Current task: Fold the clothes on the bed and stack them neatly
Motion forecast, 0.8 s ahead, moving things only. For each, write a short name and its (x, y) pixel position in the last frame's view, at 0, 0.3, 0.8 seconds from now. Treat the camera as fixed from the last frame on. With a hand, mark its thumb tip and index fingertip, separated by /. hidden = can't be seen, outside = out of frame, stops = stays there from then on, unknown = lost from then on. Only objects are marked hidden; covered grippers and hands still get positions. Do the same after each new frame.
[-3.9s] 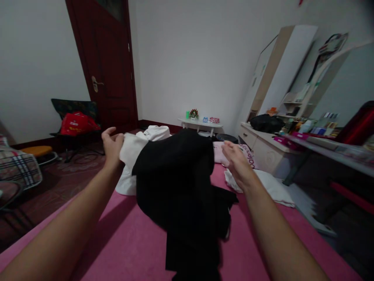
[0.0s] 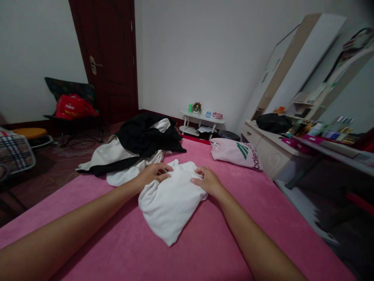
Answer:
white long-sleeved top: (172, 198) (173, 199) (180, 202)
left hand: (171, 174)/(173, 171) (170, 171)/(172, 168) (178, 204)/(176, 204)
right hand: (193, 180)/(195, 176) (200, 168)/(206, 170) (214, 152)/(221, 159)

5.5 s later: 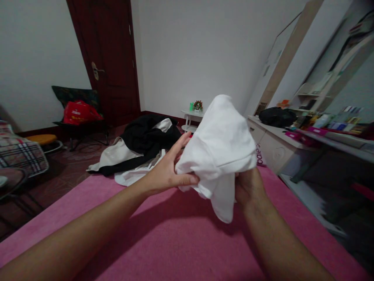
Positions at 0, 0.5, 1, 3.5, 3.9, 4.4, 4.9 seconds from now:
white long-sleeved top: hidden (154, 139) (146, 138) (143, 137) (142, 142) stops

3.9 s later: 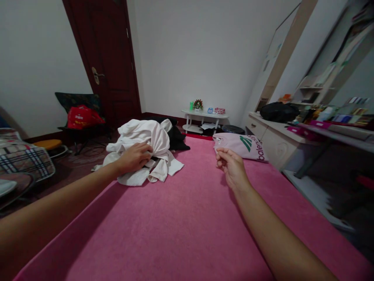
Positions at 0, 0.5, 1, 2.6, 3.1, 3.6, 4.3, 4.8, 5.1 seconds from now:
pale pink logo sweatshirt: (241, 147) (241, 147) (241, 147) (188, 177) (193, 178) (201, 163) (198, 214) (205, 211) (196, 203)
left hand: (149, 158)/(151, 160) (189, 168)/(192, 165) (195, 172)/(197, 166) (182, 152)/(184, 151) (193, 169)/(192, 157) (180, 146)/(183, 136) (192, 177)/(195, 168) (200, 173)/(202, 168) (197, 154)/(198, 146)
right hand: (218, 152)/(219, 150) (215, 160)/(215, 158) unknown

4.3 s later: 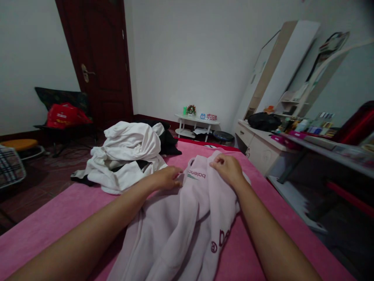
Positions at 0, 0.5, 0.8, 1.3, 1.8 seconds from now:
pale pink logo sweatshirt: (187, 222) (194, 219) (184, 212) (189, 174) (194, 188)
left hand: (182, 184)/(186, 174) (191, 180)/(193, 174) (187, 160)/(189, 152) (159, 140)/(161, 133) (151, 138)/(149, 131)
right hand: (214, 162)/(217, 162) (268, 133)/(275, 134) (203, 174)/(203, 147) (251, 142)/(259, 145) (239, 154)/(245, 153)

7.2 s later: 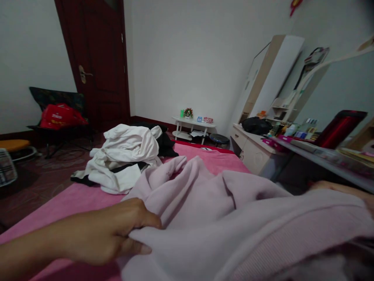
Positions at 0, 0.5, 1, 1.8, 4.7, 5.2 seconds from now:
pale pink logo sweatshirt: hidden (211, 175) (204, 179) (203, 178) (197, 207) (196, 202)

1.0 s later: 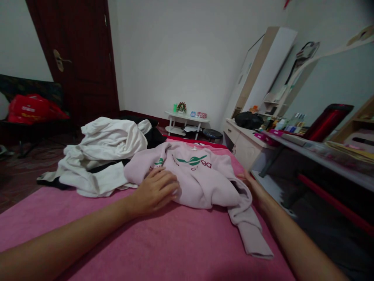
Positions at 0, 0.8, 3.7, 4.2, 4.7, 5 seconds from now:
pale pink logo sweatshirt: (196, 176) (194, 175) (189, 205) (188, 199) (193, 179) (190, 176)
left hand: (174, 194)/(180, 186) (159, 171)/(156, 155) (176, 159)/(168, 151) (175, 157)/(172, 156) (167, 147)/(178, 141) (172, 176)/(188, 176)

